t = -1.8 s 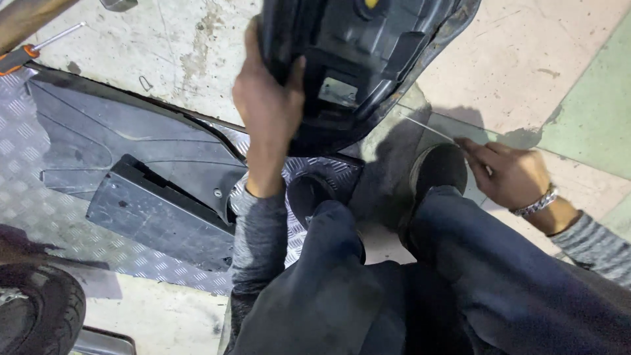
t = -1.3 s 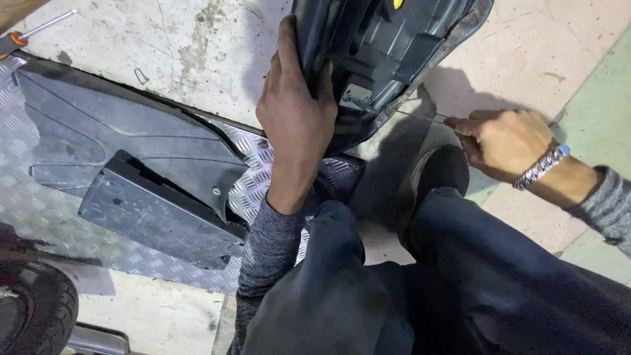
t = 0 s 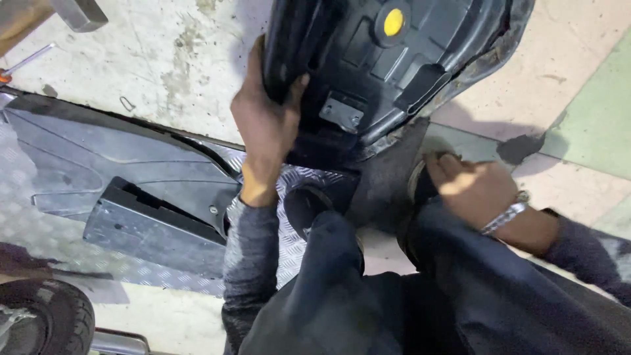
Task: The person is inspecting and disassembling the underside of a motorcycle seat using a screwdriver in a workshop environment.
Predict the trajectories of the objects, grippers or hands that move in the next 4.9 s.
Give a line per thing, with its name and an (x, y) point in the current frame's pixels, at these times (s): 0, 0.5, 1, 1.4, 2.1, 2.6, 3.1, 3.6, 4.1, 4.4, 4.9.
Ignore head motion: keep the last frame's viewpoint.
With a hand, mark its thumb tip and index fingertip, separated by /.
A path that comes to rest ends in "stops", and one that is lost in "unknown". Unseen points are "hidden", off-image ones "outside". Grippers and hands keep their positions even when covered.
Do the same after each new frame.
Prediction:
black motorcycle seat: (386, 57) (384, 67) (356, 76) (360, 73) (360, 79) (349, 76) (339, 88) (331, 104) (332, 104) (337, 93) (339, 89)
yellow-handled screwdriver: hidden hidden (455, 172) (359, 153) (365, 154) (373, 152) (426, 142) (421, 166) (423, 151) (422, 139) (425, 139)
left hand: (303, 78)/(263, 41) (299, 78)/(255, 41) (266, 75)/(226, 33) (269, 73)/(226, 37) (268, 78)/(230, 49) (279, 145)/(233, 93) (278, 123)/(230, 91) (292, 136)/(247, 118) (295, 142)/(249, 122) (298, 145)/(255, 127) (303, 148)/(260, 125)
right hand: (447, 178)/(433, 152) (470, 171)/(462, 170) (481, 179)/(457, 172) (370, 147)/(363, 133) (366, 156)/(366, 145) (381, 144)/(365, 144) (441, 163)/(432, 143) (427, 176)/(427, 169) (446, 167)/(434, 159) (436, 149)/(430, 144) (447, 154)/(459, 159)

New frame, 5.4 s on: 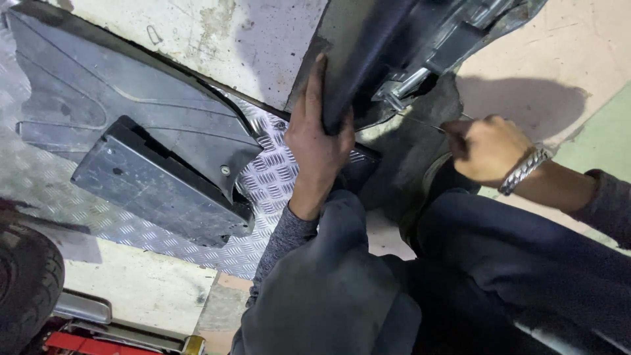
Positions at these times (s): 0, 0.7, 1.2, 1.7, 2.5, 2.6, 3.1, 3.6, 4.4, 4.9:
black motorcycle seat: (416, 41) (412, 41) (382, 43) (397, 56) (411, 49) (411, 48) (414, 48) (428, 51) (415, 65) (399, 63)
yellow-handled screwdriver: (441, 130) (446, 120) (441, 122) (456, 134) (409, 125) (409, 127) (414, 131) (441, 156) (436, 142) (428, 140)
left hand: (346, 108)/(317, 68) (338, 89)/(308, 49) (306, 53)/(285, 32) (324, 72)/(289, 38) (341, 79)/(305, 42) (342, 79)/(306, 42) (347, 85)/(312, 47) (351, 95)/(326, 65) (357, 86)/(331, 60) (353, 88)/(313, 55)
right hand: (460, 151)/(450, 138) (461, 129)/(447, 122) (447, 126)/(438, 119) (470, 143)/(465, 136) (417, 116)/(396, 107) (414, 117)/(396, 109) (416, 116)/(410, 111) (444, 171)/(441, 160) (446, 161)/(469, 173) (433, 170)/(438, 171)

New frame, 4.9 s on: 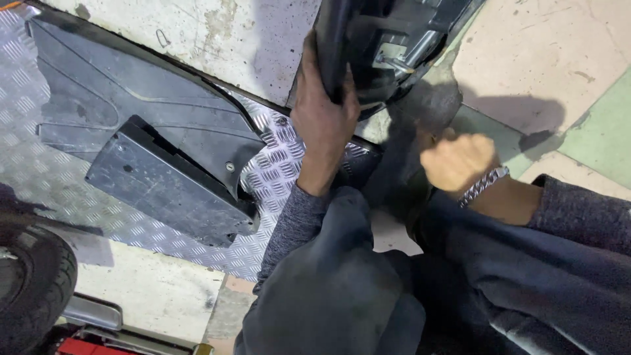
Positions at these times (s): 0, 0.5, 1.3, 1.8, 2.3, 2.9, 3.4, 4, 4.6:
black motorcycle seat: (389, 41) (370, 38) (368, 28) (386, 25) (385, 29) (396, 21) (392, 13) (382, 17) (391, 29)
yellow-handled screwdriver: (429, 128) (421, 127) (446, 122) (466, 118) (476, 112) (448, 42) (468, 40) (453, 68) (410, 86)
left hand: (346, 70)/(306, 38) (312, 49)/(275, 26) (304, 45)/(288, 31) (324, 53)/(284, 30) (325, 51)/(286, 25) (341, 51)/(299, 23) (333, 50)/(295, 30) (324, 50)/(292, 32) (345, 40)/(303, 8)
right hand: (434, 156)/(439, 156) (442, 148)/(423, 127) (454, 127)/(445, 113) (469, 127)/(471, 131) (475, 117)/(475, 120) (445, 49)/(445, 68) (430, 62)/(451, 65) (434, 78)/(443, 88) (392, 102)/(415, 111)

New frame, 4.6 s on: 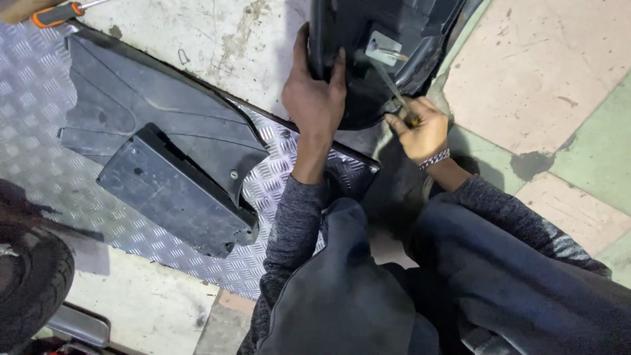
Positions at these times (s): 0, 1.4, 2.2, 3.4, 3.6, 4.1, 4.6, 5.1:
black motorcycle seat: (383, 49) (440, 27) (445, 42) (429, 44) (430, 41) (420, 20) (396, 31) (423, 25)
yellow-handled screwdriver: (402, 103) (462, 137) (454, 126) (475, 132) (470, 125) (464, 129) (459, 133) (481, 165)
left hand: (340, 54)/(306, 27) (422, 41)/outside (413, 86)/(378, 43) (397, 72)/(362, 35) (397, 74)/(362, 38) (376, 76)/(342, 43) (349, 54)/(321, 28) (378, 47)/(340, 10)
right hand: (386, 116)/(407, 125) (485, 162)/(479, 150) (460, 155)/(470, 155) (498, 155)/(514, 176) (487, 150)/(505, 166) (469, 161)/(465, 136) (466, 140)/(463, 128) (484, 172)/(477, 162)

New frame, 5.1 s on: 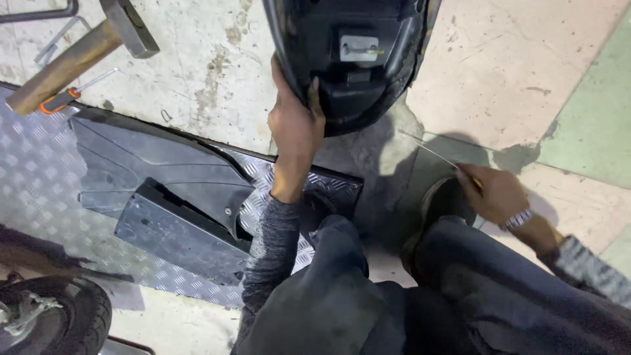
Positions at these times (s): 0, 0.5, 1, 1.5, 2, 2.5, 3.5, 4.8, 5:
black motorcycle seat: (353, 54) (364, 70) (361, 70) (342, 69) (341, 75) (350, 78) (367, 76) (356, 65) (351, 52)
yellow-handled screwdriver: (455, 166) (427, 131) (417, 128) (418, 136) (422, 140) (417, 121) (413, 128) (410, 155) (419, 147)
left hand: (316, 82)/(275, 57) (332, 88)/(289, 63) (332, 92)/(290, 69) (307, 88)/(271, 71) (300, 89)/(273, 74) (312, 85)/(273, 65) (333, 84)/(293, 59) (314, 86)/(289, 67) (311, 81)/(284, 63)
right hand: (457, 173)/(452, 162) (458, 151)/(445, 141) (437, 154)/(445, 146) (432, 148)/(416, 132) (444, 155)/(428, 138) (439, 146)/(455, 149) (428, 161)/(452, 159) (420, 173)/(414, 154) (430, 160)/(428, 158)

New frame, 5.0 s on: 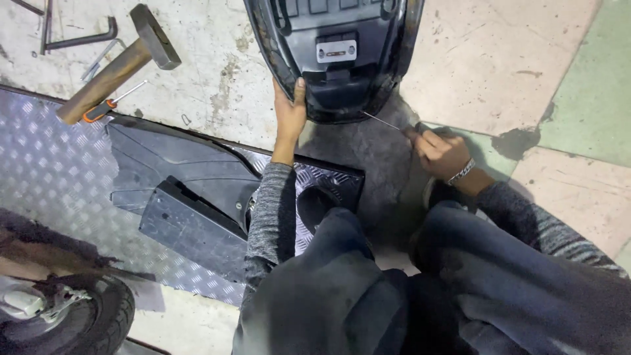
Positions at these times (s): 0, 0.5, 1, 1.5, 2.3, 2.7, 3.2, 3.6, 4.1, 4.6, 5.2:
black motorcycle seat: (335, 51) (322, 19) (343, 50) (344, 48) (347, 52) (342, 51) (355, 52) (358, 57) (366, 69) (352, 39) (351, 20)
yellow-handled screwdriver: (404, 132) (429, 127) (406, 111) (376, 102) (370, 107) (372, 99) (455, 131) (442, 121) (443, 114) (433, 130) (436, 150)
left hand: (301, 78)/(277, 65) (290, 64)/(278, 61) (306, 69)/(280, 55) (302, 69)/(287, 57) (305, 69)/(297, 62) (303, 63)/(299, 58) (339, 75)/(304, 37) (333, 91)/(307, 51) (356, 115)/(342, 104) (398, 110)/(425, 71) (424, 89)/(429, 78)
right hand: (415, 143)/(414, 142) (431, 136)/(432, 134) (415, 120)/(413, 118) (374, 111)/(372, 96) (376, 119)/(375, 104) (371, 115)/(374, 115) (457, 139)/(451, 127) (462, 131)/(449, 128) (460, 125)/(469, 137) (435, 163)/(446, 157) (444, 175)/(441, 146)

